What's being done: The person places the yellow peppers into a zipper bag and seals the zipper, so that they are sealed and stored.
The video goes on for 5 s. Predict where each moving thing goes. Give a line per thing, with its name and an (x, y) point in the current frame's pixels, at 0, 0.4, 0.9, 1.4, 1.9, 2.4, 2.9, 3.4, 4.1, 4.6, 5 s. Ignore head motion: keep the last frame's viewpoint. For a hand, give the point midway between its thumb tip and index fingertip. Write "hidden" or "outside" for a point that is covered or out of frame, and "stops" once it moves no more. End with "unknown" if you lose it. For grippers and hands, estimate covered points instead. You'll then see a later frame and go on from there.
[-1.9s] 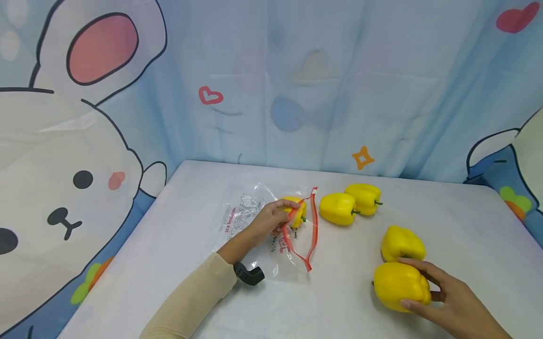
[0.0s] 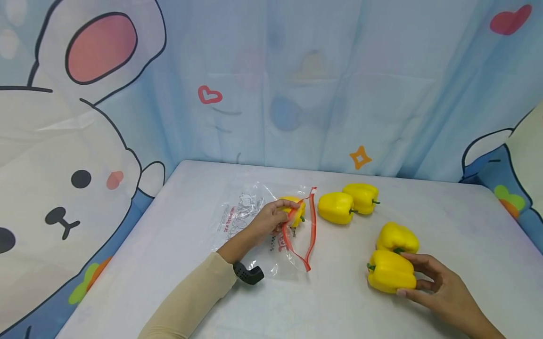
yellow bell pepper: (391, 271) (392, 272) (378, 266) (359, 243) (328, 228) (317, 225) (313, 227) (311, 227) (309, 227) (308, 226) (306, 224)
right hand: (408, 267) (410, 266) (399, 260) (380, 239) (348, 224) (337, 220) (334, 222) (332, 222) (332, 223) (329, 223) (327, 222)

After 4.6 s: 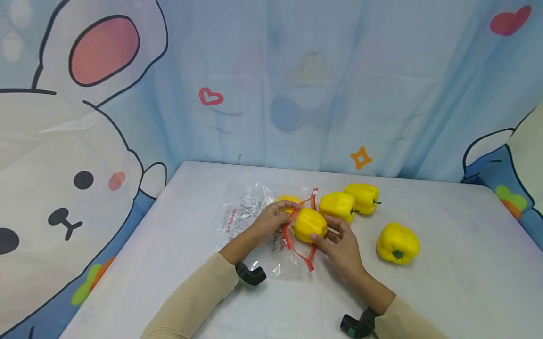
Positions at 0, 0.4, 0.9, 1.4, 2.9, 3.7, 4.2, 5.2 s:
yellow bell pepper: (310, 226) (308, 224) (307, 222) (305, 220) (301, 217) (298, 216) stops
right hand: (331, 223) (329, 222) (327, 218) (325, 216) (322, 214) (320, 212) stops

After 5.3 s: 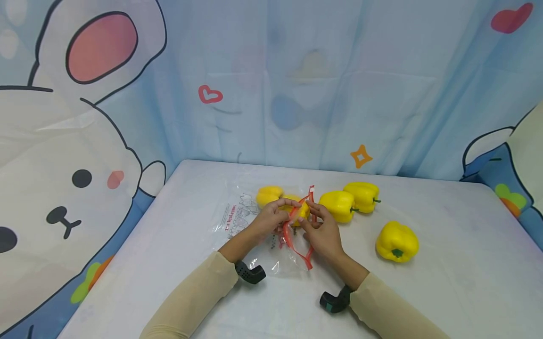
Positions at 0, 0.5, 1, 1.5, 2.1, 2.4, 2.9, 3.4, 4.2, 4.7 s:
right hand: (316, 209) (316, 208) (319, 210) (337, 226) (395, 229) (414, 224) (421, 227) (434, 230) (417, 235) (412, 238)

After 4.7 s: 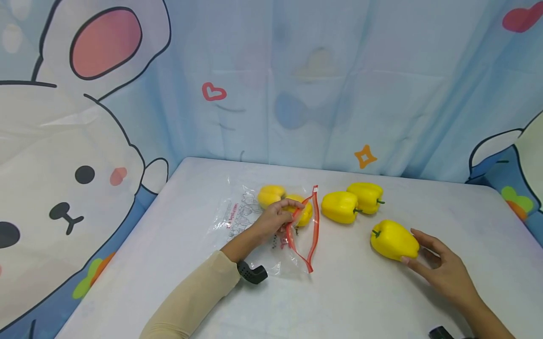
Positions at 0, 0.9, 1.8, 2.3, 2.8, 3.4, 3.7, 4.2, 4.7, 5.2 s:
yellow bell pepper: (395, 240) (394, 240) (404, 236) (404, 235) (396, 235) (370, 241) (356, 237) (334, 228) (326, 227) (324, 225)
right hand: (416, 240) (416, 242) (426, 237) (426, 234) (419, 236) (393, 242) (379, 238) (358, 227) (349, 226) (346, 226)

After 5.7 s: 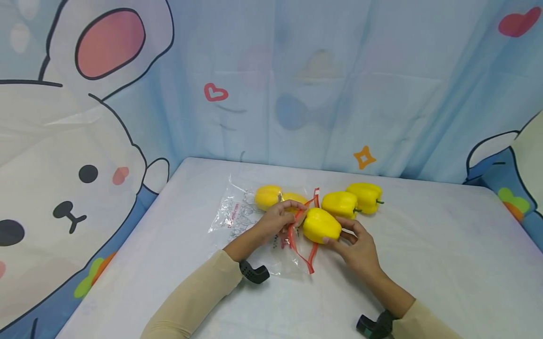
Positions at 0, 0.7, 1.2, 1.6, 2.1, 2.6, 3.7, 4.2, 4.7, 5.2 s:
yellow bell pepper: (322, 226) (319, 224) (315, 222) (312, 220) (312, 220) (312, 219) (310, 218) (308, 219) stops
right hand: (343, 226) (340, 225) (337, 223) (334, 221) (335, 221) (337, 222) (332, 217) stops

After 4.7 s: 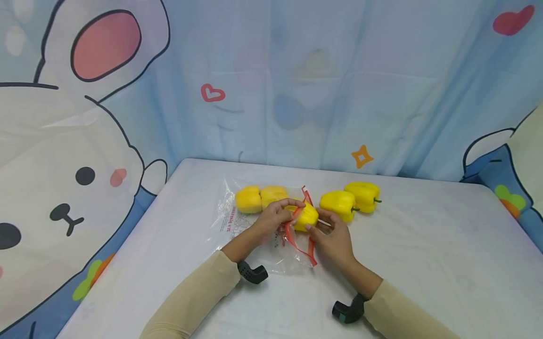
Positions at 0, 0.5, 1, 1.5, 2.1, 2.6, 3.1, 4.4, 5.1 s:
right hand: (326, 216) (327, 215) (326, 215) (324, 214) (322, 212) (321, 212) (320, 213) (337, 211) (358, 201)

